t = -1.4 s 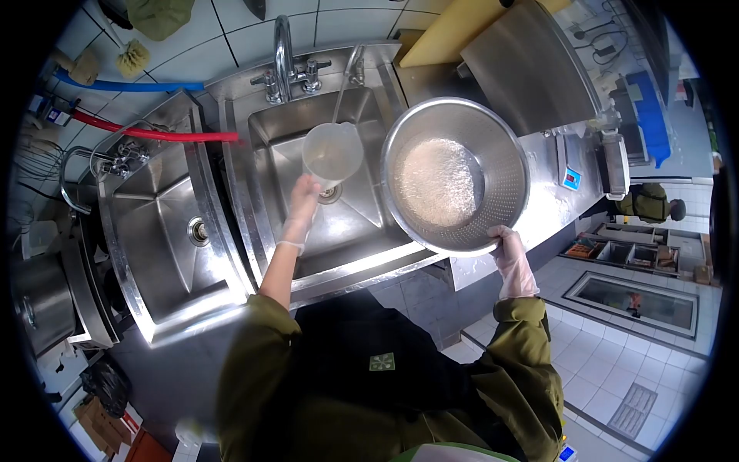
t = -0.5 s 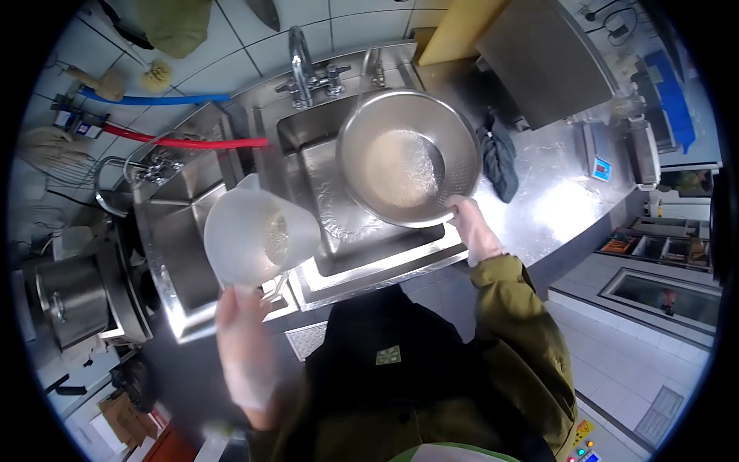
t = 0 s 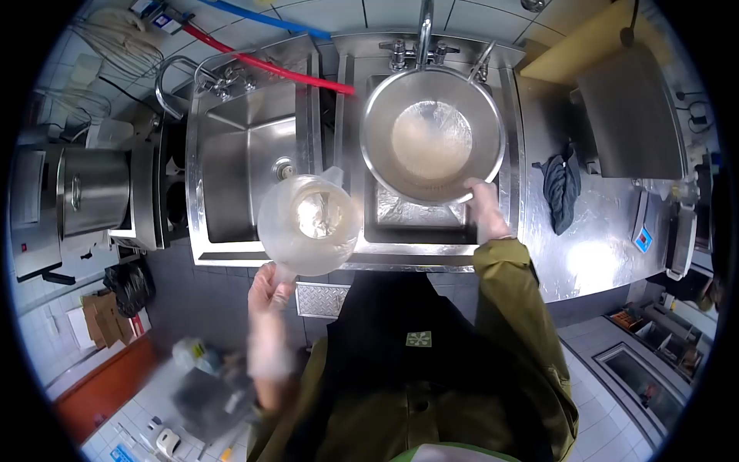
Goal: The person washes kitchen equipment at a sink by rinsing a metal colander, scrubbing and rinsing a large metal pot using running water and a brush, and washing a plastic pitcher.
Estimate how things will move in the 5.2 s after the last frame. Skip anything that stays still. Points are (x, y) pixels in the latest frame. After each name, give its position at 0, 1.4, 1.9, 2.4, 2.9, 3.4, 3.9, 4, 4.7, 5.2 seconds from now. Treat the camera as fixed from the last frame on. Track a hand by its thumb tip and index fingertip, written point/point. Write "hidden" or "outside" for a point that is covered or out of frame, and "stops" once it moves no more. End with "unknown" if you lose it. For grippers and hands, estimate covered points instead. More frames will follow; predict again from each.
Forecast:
perforated metal colander: (432, 136) (536, 182) (561, 183) (551, 172) (554, 168) (557, 175) (557, 175) (557, 174) (556, 171) (550, 167)
translucent plastic pitcher: (309, 223) (423, 217) (462, 202) (468, 199) (475, 199) stops
left hand: (287, 282)/(283, 263) (395, 244)/(385, 228) (453, 218)/(443, 206) (457, 213)/(447, 203) (462, 211)/(453, 204) (462, 217)/(453, 210) stops
right hand: (471, 184)/(468, 182) (566, 237)/(562, 236) (595, 255)/(589, 254) (592, 244)/(595, 230) (597, 240)/(602, 225) (598, 249)/(598, 240) (599, 247)/(599, 240) (599, 247)/(598, 239) (599, 244)/(596, 238) (599, 238)/(593, 237)

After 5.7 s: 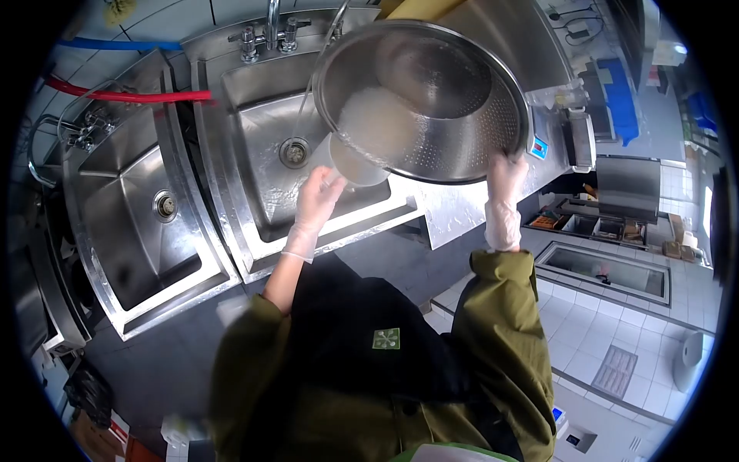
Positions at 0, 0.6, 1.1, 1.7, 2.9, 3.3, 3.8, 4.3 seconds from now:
perforated metal colander: (421, 100) (416, 98) (409, 98) (411, 92) (293, 114) (300, 114) (315, 106) (320, 111)
translucent plastic pitcher: (354, 161) (350, 153) (352, 154) (349, 147) (201, 257) (209, 248) (244, 215) (258, 217)
left hand: (342, 180)/(336, 176) (339, 176)/(331, 173) (339, 176)/(332, 171) (334, 172)/(329, 170) (197, 334)/(184, 318) (204, 338)/(184, 314) (222, 288)/(211, 269) (237, 284)/(228, 267)
right hand: (495, 148)/(492, 143) (494, 149)/(493, 144) (487, 144)/(491, 139) (489, 160)/(510, 129) (344, 126)/(339, 127) (351, 124)/(348, 123) (381, 118)/(374, 114) (376, 122)/(368, 121)

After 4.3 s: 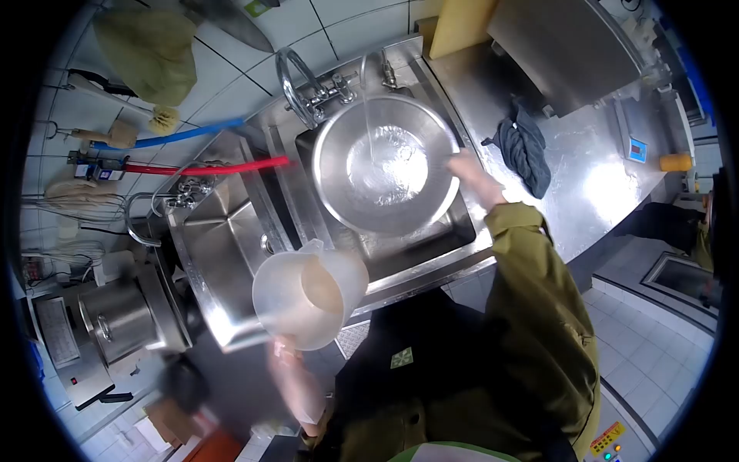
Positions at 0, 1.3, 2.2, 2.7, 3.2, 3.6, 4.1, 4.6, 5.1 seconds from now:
perforated metal colander: (386, 165) (467, 141) (436, 170) (551, 152) (563, 212) (539, 215) (563, 249) (559, 285) (585, 320)
translucent plastic pitcher: (308, 296) (411, 231) (404, 225) (384, 228) (394, 204) (401, 195) (388, 176) (399, 195) (550, 224)
left hand: (285, 347)/(286, 330) (394, 251)/(390, 243) (383, 257)/(380, 248) (363, 262)/(362, 255) (351, 232)/(355, 229) (347, 221)/(344, 229) (366, 182)/(361, 181) (356, 209)/(352, 213) (517, 226)/(516, 221)
right hand: (442, 168)/(437, 165) (580, 203)/(583, 155) (577, 243)/(607, 217) (589, 242)/(591, 231) (576, 282)/(571, 277) (558, 282)/(555, 275) (569, 315)/(568, 309) (554, 349)/(552, 341) (567, 375)/(566, 372)

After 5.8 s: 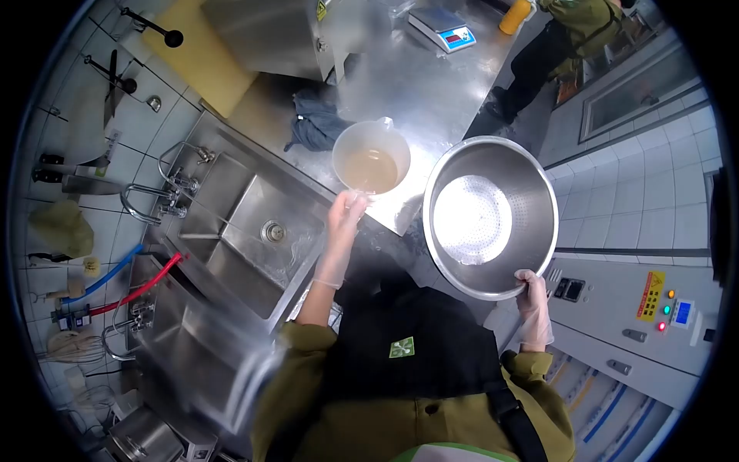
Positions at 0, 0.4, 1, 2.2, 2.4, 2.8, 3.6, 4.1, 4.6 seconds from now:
perforated metal colander: (490, 217) (490, 222) (487, 193) (466, 208) (503, 213) (344, 230) (215, 216) (216, 210) (208, 225)
translucent plastic pitcher: (371, 159) (366, 189) (239, 210) (330, 163) (385, 152) (381, 152) (372, 153) stops
left hand: (361, 199)/(364, 195) (359, 230)/(363, 222) (221, 249)/(228, 245) (299, 202)/(306, 192) (364, 180)/(369, 173) (277, 254)/(282, 239) (226, 230)/(221, 226) (204, 199)/(205, 199) (202, 216)/(193, 211)
right hand: (522, 274)/(517, 272) (517, 278)/(515, 277) (517, 251)/(514, 250) (500, 272)/(496, 270) (539, 281)/(537, 279) (454, 263)/(437, 248) (248, 220)/(249, 214) (219, 187)/(232, 186) (211, 212)/(219, 209)

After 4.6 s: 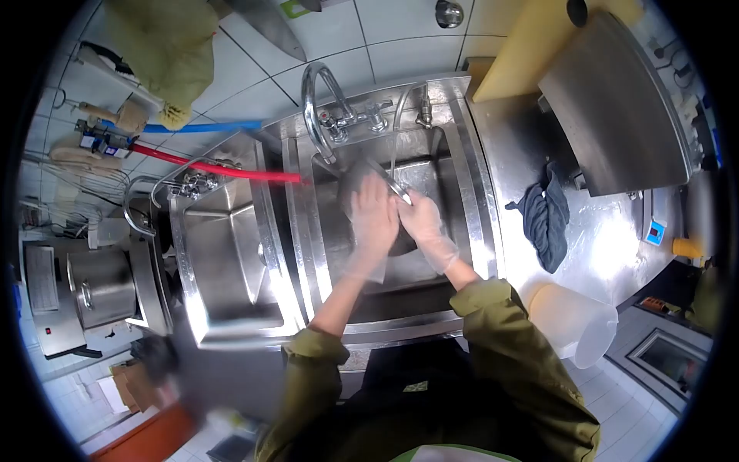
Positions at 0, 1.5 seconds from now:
perforated metal colander: (380, 208) (412, 224)
left hand: (385, 195)/(376, 176) (383, 209)/(380, 198)
right hand: (396, 199)/(404, 198) (446, 203)/(447, 208)

